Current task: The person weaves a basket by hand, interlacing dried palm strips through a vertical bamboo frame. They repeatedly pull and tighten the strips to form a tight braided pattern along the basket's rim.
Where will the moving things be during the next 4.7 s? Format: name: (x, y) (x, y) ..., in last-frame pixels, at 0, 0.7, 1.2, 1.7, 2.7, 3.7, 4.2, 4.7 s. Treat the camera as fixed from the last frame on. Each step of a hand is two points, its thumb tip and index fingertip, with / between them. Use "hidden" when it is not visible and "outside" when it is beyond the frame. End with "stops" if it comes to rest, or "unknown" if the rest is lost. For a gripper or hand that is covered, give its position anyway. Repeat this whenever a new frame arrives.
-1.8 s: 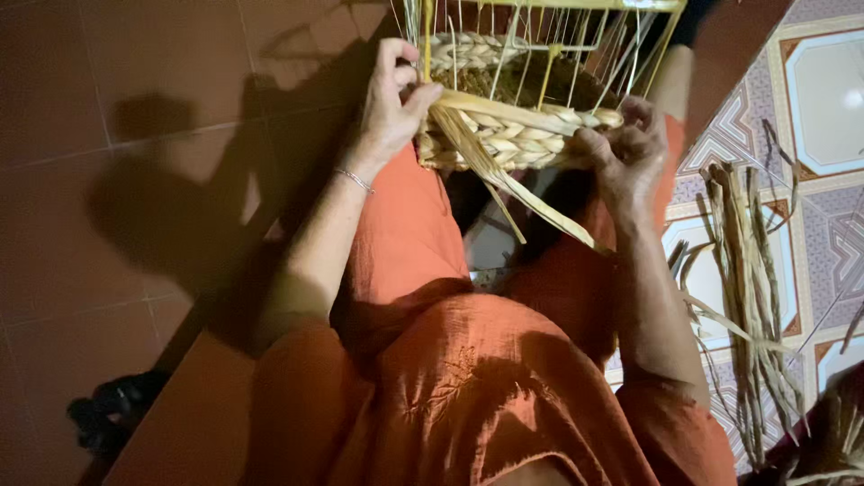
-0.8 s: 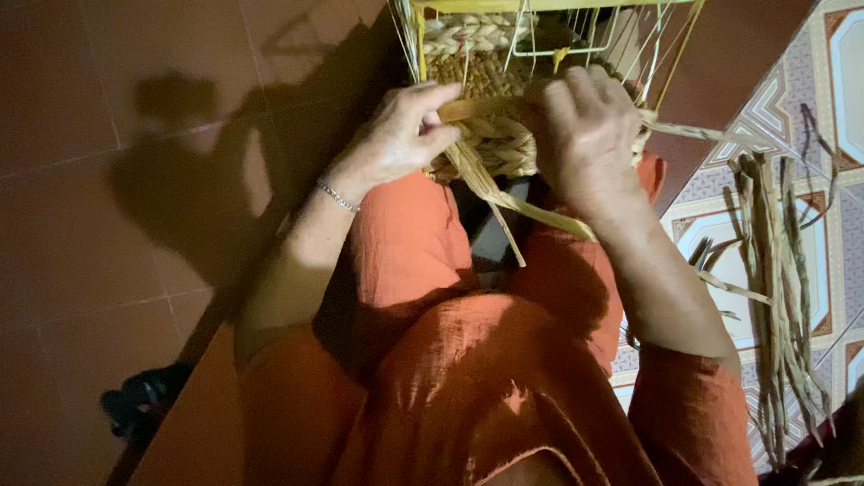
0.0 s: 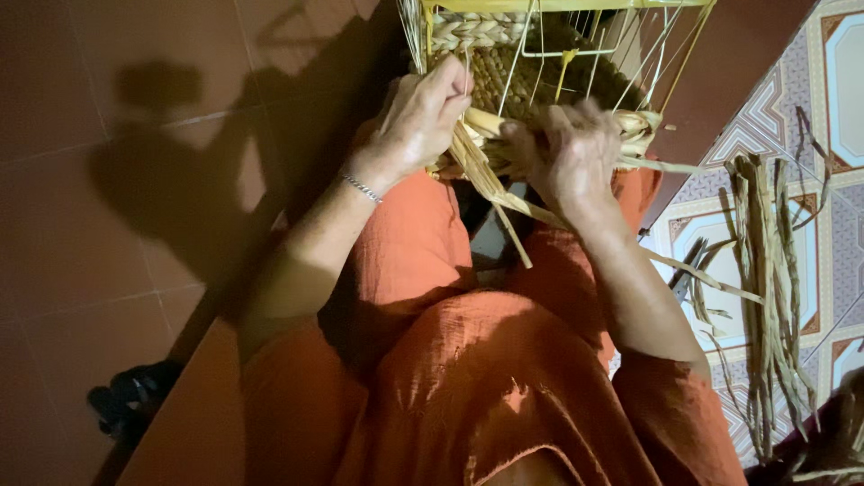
woven basket with yellow frame: (540, 86) (542, 90) (553, 95) (552, 107) (539, 98) (554, 94) (547, 103) (542, 94)
left hand: (469, 94)/(460, 86) (469, 89)/(480, 83) (483, 103)/(504, 98) (494, 135)/(486, 126) (499, 93)/(492, 63) (477, 128)/(504, 96) (512, 130)/(502, 131) (494, 123)/(484, 121)
right hand: (509, 120)/(538, 126) (545, 109)/(558, 97) (578, 118)/(591, 106) (598, 94)/(601, 62) (533, 137)/(557, 143) (564, 124)/(574, 114) (592, 142)/(572, 141) (543, 124)/(561, 137)

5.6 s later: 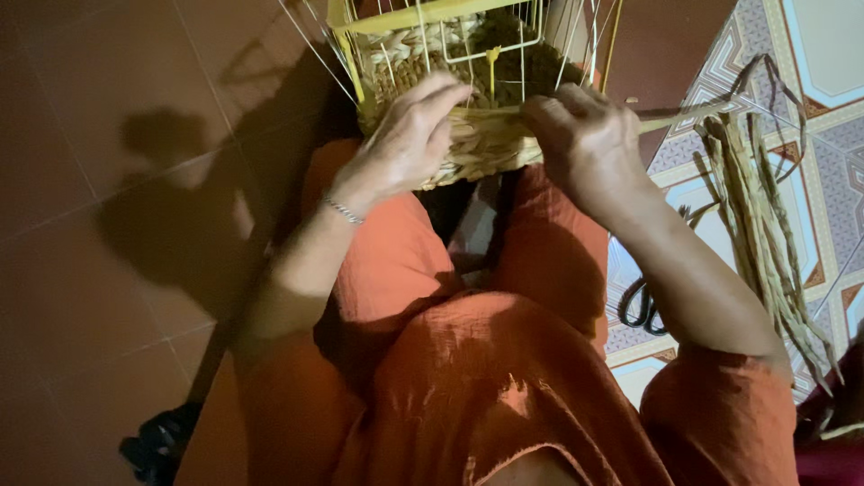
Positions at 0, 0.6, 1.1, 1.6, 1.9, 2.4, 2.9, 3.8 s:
woven basket with yellow frame: (481, 86) (471, 86) (468, 86) (505, 76) (502, 72) (508, 75) (471, 85) (473, 83)
long dried palm strip: hidden hidden hidden hidden (759, 264) (750, 178) (627, 141) (605, 116)
left hand: (449, 114)/(474, 87) (469, 128)/(456, 107) (453, 95)/(450, 92) (454, 101)/(453, 92) (453, 101)/(447, 91) (478, 107)/(477, 87) (445, 140)/(442, 140) (456, 97)/(470, 63)
right hand: (540, 120)/(523, 111) (516, 107)/(523, 88) (540, 111)/(569, 106) (723, 206)/(728, 199) (709, 196)/(724, 193) (726, 154)/(721, 155) (489, 117)/(522, 112) (525, 151)/(544, 132)

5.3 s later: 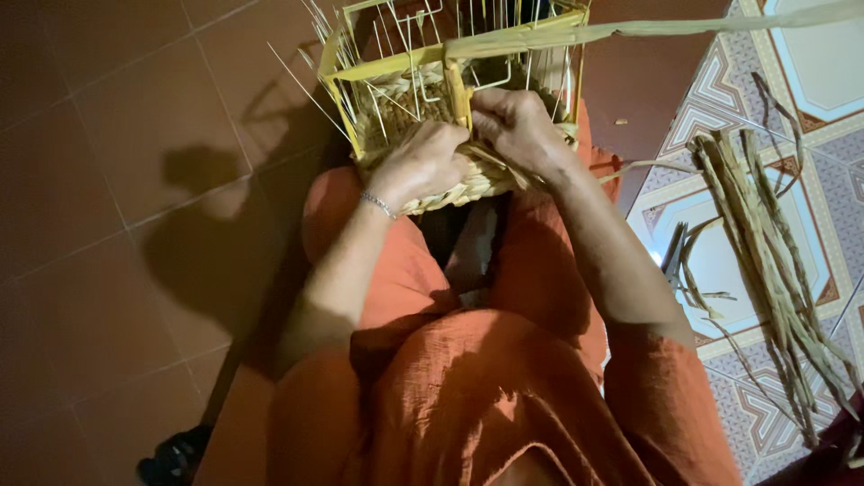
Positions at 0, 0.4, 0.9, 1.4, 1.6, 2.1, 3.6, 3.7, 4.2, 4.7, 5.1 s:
woven basket with yellow frame: (456, 108) (456, 104) (457, 114) (454, 111) (454, 113) (450, 118) (443, 119) (446, 123) (442, 116) (451, 113) (443, 114)
long dried palm strip: (607, 30) (553, 203) (396, 163) (350, 189) (303, 140) (418, 105) (564, 144) (581, 156) (577, 144) (597, 178) (578, 195)
left hand: (450, 164)/(455, 157) (453, 130)/(418, 81) (434, 132)/(425, 122) (443, 123)/(434, 103) (407, 139)/(383, 123) (347, 121)/(345, 103) (346, 119)/(342, 126) (345, 117)/(342, 125) (459, 126)/(457, 118) (484, 135)/(497, 119) (497, 162)/(498, 147)
right hand: (473, 121)/(461, 101) (509, 107)/(489, 83) (498, 97)/(510, 95) (514, 157)/(516, 130) (519, 122)/(519, 121) (566, 129)/(558, 145) (653, 135)/(638, 158) (672, 143)/(650, 158) (553, 172)/(566, 161) (529, 166)/(540, 153) (532, 117)/(532, 108)

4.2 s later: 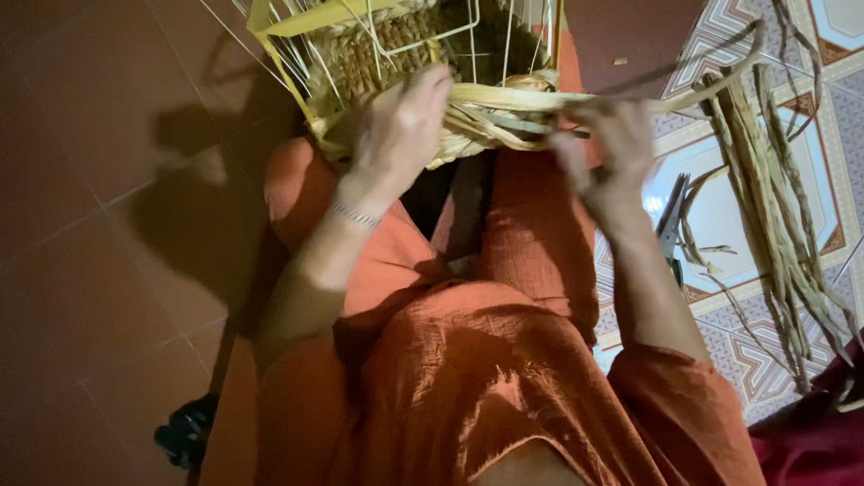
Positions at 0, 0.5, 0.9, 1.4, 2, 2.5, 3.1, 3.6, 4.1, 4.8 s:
long dried palm strip: (581, 101) (603, 141) (581, 162) (628, 168) (585, 112) (563, 74) (638, 71) (591, 79) (659, 91) (633, 82)
left hand: (446, 84)/(443, 75) (474, 94)/(489, 75) (490, 126)/(491, 107) (473, 94)/(481, 77) (499, 84)/(518, 59) (512, 110)/(528, 64) (505, 112)/(510, 104) (500, 76)/(502, 27) (519, 101)/(554, 73) (540, 106)/(550, 101)
right hand: (553, 136)/(568, 122) (525, 129)/(537, 114) (527, 73)/(527, 61) (508, 98)/(550, 91) (600, 110)/(618, 104) (615, 50)/(612, 48) (535, 91)/(572, 66) (555, 113)/(588, 95) (569, 93)/(563, 79) (562, 89)/(574, 78)

